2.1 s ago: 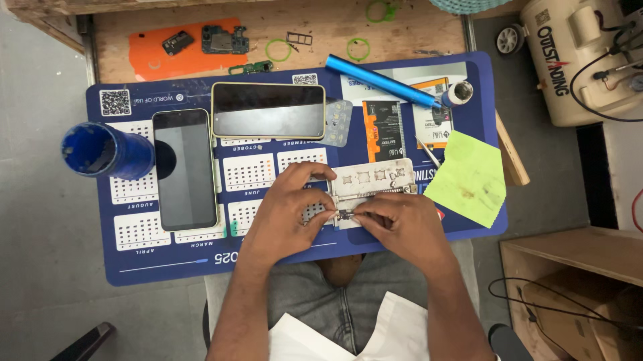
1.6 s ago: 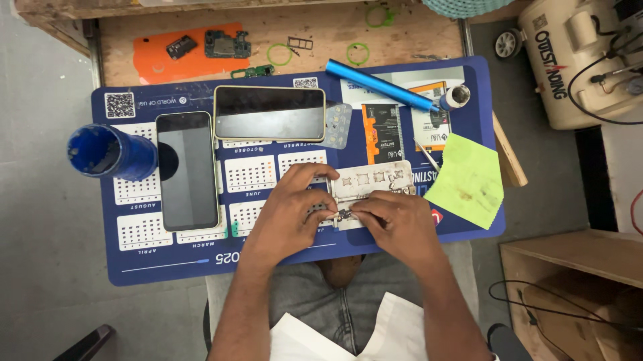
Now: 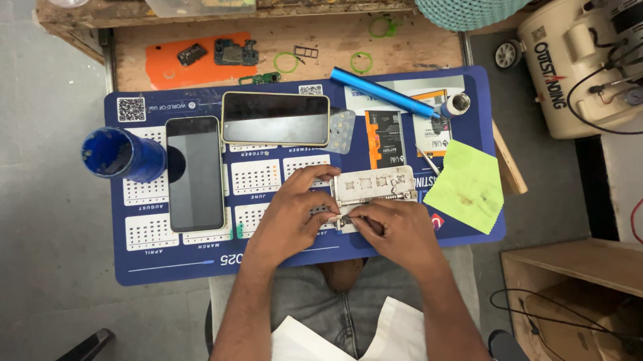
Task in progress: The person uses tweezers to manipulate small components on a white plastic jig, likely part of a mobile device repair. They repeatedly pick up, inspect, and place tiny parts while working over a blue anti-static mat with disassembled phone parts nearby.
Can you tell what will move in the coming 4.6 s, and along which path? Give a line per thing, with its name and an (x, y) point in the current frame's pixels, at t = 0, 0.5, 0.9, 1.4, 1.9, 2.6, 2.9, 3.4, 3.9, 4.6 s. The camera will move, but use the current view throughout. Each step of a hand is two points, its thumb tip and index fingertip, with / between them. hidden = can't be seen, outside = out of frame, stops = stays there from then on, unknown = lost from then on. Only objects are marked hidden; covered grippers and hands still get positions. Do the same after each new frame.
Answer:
left hand: (334, 221)/(336, 210) (331, 230)/(334, 212) (331, 230)/(335, 214) (332, 234)/(336, 216) (335, 247)/(333, 217) (336, 242)/(333, 220) (336, 244)/(335, 217) (333, 232)/(336, 213) (337, 227)/(338, 214) (342, 246)/(344, 190)
right hand: (355, 220)/(355, 216) (356, 225)/(358, 219) (356, 222)/(356, 215) (357, 221)/(357, 213) (358, 224)/(359, 215) (358, 225)/(358, 218) (354, 223)/(355, 216) (361, 227)/(363, 212) (364, 222)/(366, 215) (368, 225)/(363, 217)

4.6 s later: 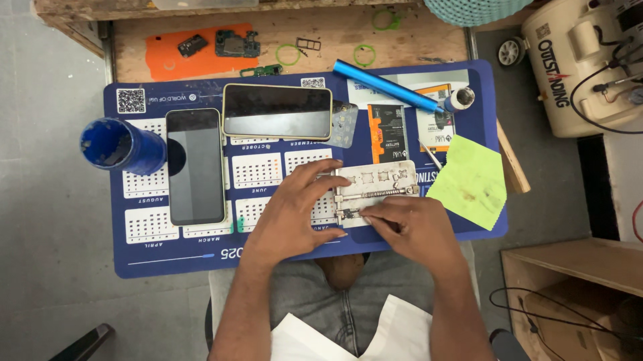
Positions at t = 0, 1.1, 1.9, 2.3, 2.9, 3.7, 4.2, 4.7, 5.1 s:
white rectangular repair jig: (376, 194) (371, 190) (362, 190) (367, 187) stops
tiny metal component: hidden hidden (367, 190) (358, 204) (356, 210) (363, 212) stops
left hand: (343, 241)/(346, 184) (342, 243)/(340, 190) (335, 211)/(332, 189) (348, 214)/(348, 199) (349, 220)/(348, 210) (351, 220)/(353, 211) (355, 221)/(357, 211) (355, 218)/(358, 209) (354, 222)/(355, 214)
right hand: (370, 220)/(365, 212) (414, 178)/(415, 164) (373, 195)/(374, 188) (365, 210)/(373, 189) (364, 216)/(362, 202) (367, 220)/(369, 212) (370, 216)/(369, 210) (376, 212)/(369, 209) (371, 214)/(365, 214)

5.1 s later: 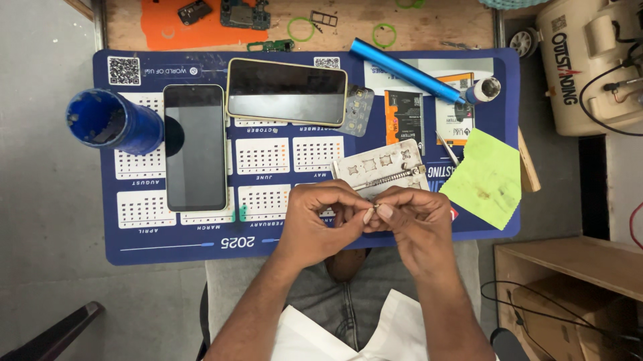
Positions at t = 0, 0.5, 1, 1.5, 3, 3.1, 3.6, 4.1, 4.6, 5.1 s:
left hand: (367, 215)/(369, 208) (367, 218)/(368, 211) (367, 220)/(362, 213) (302, 170)/(302, 183) (370, 214)/(372, 206) (370, 215)/(372, 207) (368, 217)/(372, 207) (370, 216)/(370, 206) stops
right hand: (385, 207)/(378, 207) (383, 208)/(377, 207) (381, 208)/(375, 209) (392, 205)/(387, 205) (388, 205)/(380, 206) (387, 205)/(381, 206) (388, 206)/(380, 205) (390, 210)/(381, 204) (386, 213)/(379, 204) (384, 221)/(384, 208)

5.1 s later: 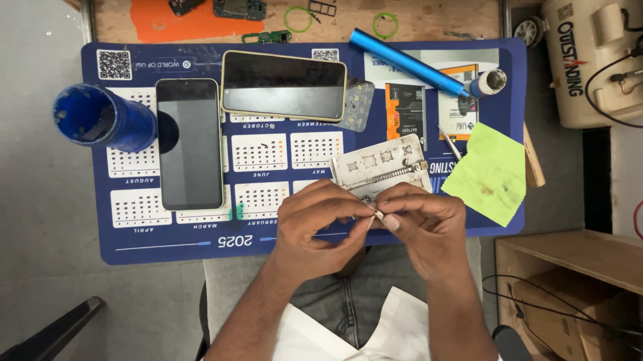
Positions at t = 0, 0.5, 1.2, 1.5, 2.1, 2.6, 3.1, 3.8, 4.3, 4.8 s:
tiny metal component: (379, 214) (379, 213) (377, 212) (378, 212) (377, 213) (377, 213) (372, 216) (378, 226) (371, 238) (378, 254)
left hand: (367, 219)/(367, 209) (370, 222)/(372, 209) (369, 219)/(373, 209) (370, 219)/(372, 208) (371, 222)/(372, 210) (370, 222)/(372, 211) (366, 224)/(367, 213) (371, 230)/(379, 213) (367, 235)/(365, 228) (377, 261)/(370, 248)
right hand: (385, 219)/(384, 207) (385, 221)/(386, 209) (383, 217)/(385, 207) (383, 216)/(385, 206) (382, 218)/(384, 206) (382, 218)/(384, 207) (380, 220)/(379, 209) (380, 231)/(393, 204) (435, 176)/(443, 161) (456, 155)/(460, 151)

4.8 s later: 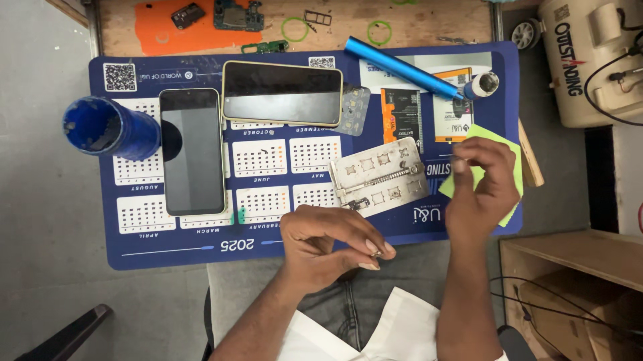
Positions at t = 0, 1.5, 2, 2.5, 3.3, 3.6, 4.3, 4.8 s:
tiny metal component: (377, 255) (373, 262) (372, 264) (370, 269) (369, 271) stops
silver metal tweezers: hidden (465, 259) (463, 262) (462, 265) (462, 270) (458, 276) (463, 282) (464, 283)
left hand: (377, 262)/(369, 249) (371, 269)/(365, 254) (374, 266)/(366, 254) (373, 271)/(368, 259) (375, 273)/(365, 260) (369, 270)/(361, 259) (371, 273)/(365, 262) (373, 275)/(365, 262)
right hand: (454, 157)/(458, 153) (418, 263)/(433, 251) (413, 268)/(431, 254) (413, 271)/(427, 264) (407, 276)/(424, 265) (405, 278)/(421, 266) (409, 277)/(421, 267) (408, 276)/(419, 272)

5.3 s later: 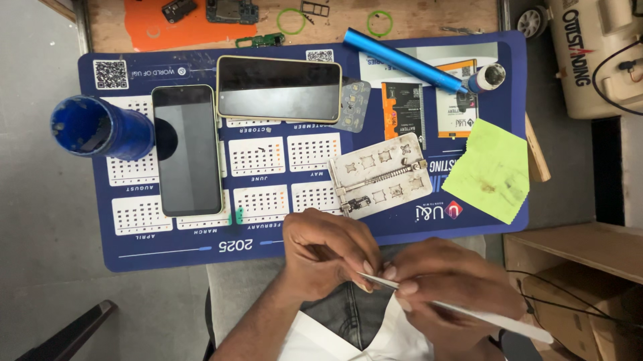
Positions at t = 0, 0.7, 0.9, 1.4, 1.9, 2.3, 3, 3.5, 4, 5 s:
silver metal tweezers: (455, 308) (468, 303) (470, 310) (455, 325) (456, 319) (457, 323) (458, 314) (459, 317) stops
right hand: (395, 292)/(405, 279) (405, 285)/(416, 282) (400, 294)/(413, 281) (383, 295)/(398, 286) (388, 291)/(400, 289) (388, 297)/(401, 291) (390, 292)/(404, 286) (388, 294)/(402, 290) (387, 303)/(402, 296) (388, 307)/(401, 298)

